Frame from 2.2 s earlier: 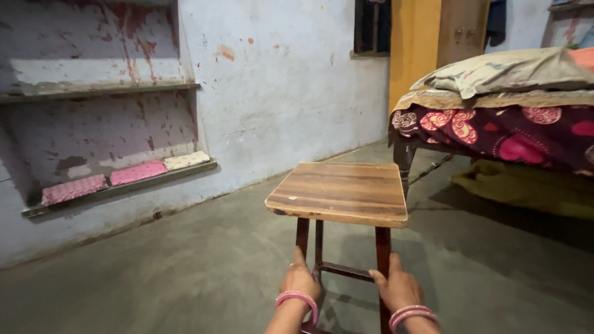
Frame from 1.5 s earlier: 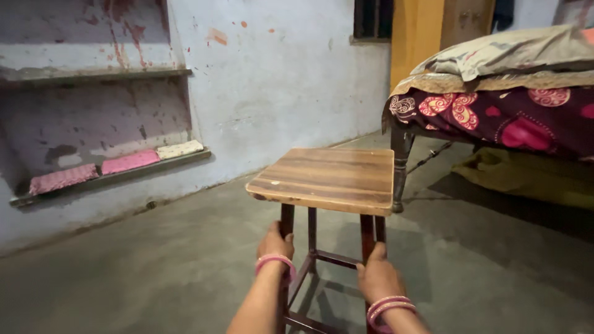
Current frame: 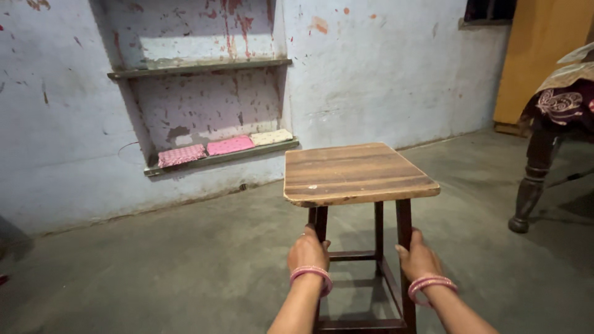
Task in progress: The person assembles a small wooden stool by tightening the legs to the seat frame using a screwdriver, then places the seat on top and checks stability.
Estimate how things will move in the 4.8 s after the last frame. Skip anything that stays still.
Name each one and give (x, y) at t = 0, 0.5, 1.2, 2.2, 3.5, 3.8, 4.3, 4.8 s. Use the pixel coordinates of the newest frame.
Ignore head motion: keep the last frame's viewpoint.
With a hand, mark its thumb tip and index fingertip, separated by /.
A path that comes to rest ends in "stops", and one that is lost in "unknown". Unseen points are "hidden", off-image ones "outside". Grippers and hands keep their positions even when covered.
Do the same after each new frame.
left hand: (327, 242)/(313, 235) (328, 228)/(320, 205) (310, 211)/(313, 189) (309, 209)/(274, 170) (322, 201)/(292, 184) (318, 213)/(295, 182) (314, 235)/(294, 184) (340, 248)/(341, 199)
right hand: (399, 248)/(413, 233) (392, 210)/(398, 179) (373, 214)/(369, 185) (288, 187)/(285, 174) (387, 175)/(399, 162) (319, 219)/(320, 186) (394, 220)/(401, 178) (390, 245)/(394, 195)

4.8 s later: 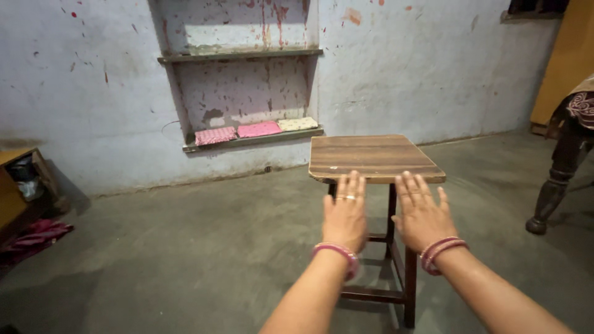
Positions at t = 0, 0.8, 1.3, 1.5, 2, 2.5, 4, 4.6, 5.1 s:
left hand: (354, 217)/(358, 178) (332, 206)/(333, 167) (332, 216)/(311, 175) (333, 225)/(306, 186) (355, 237)/(335, 195) (373, 248)/(354, 212) (376, 244)/(361, 212) (374, 243)/(347, 206) (375, 251)/(353, 214)
right hand: (396, 218)/(402, 178) (387, 216)/(392, 174) (408, 220)/(418, 177) (409, 220)/(422, 178) (398, 235)/(414, 197) (403, 245)/(418, 211) unknown

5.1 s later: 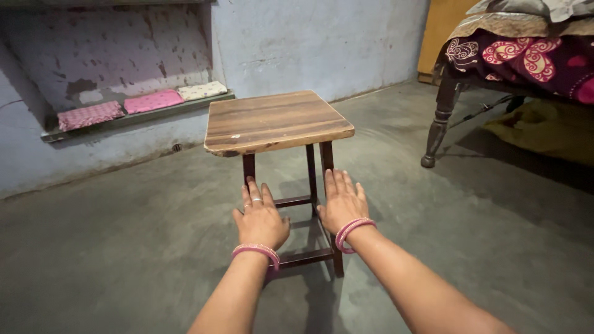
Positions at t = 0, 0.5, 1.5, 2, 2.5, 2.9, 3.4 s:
left hand: (288, 218)/(260, 183) (284, 225)/(259, 188) (281, 228)/(260, 189) (282, 228)/(263, 190) (284, 230)/(264, 191) (288, 260)/(266, 224) (290, 281)/(267, 239)
right hand: (320, 207)/(331, 169) (322, 209)/(329, 170) (318, 214)/(322, 176) (319, 216)/(323, 178) (319, 216)/(322, 179) (317, 239)/(322, 197) (325, 259)/(332, 214)

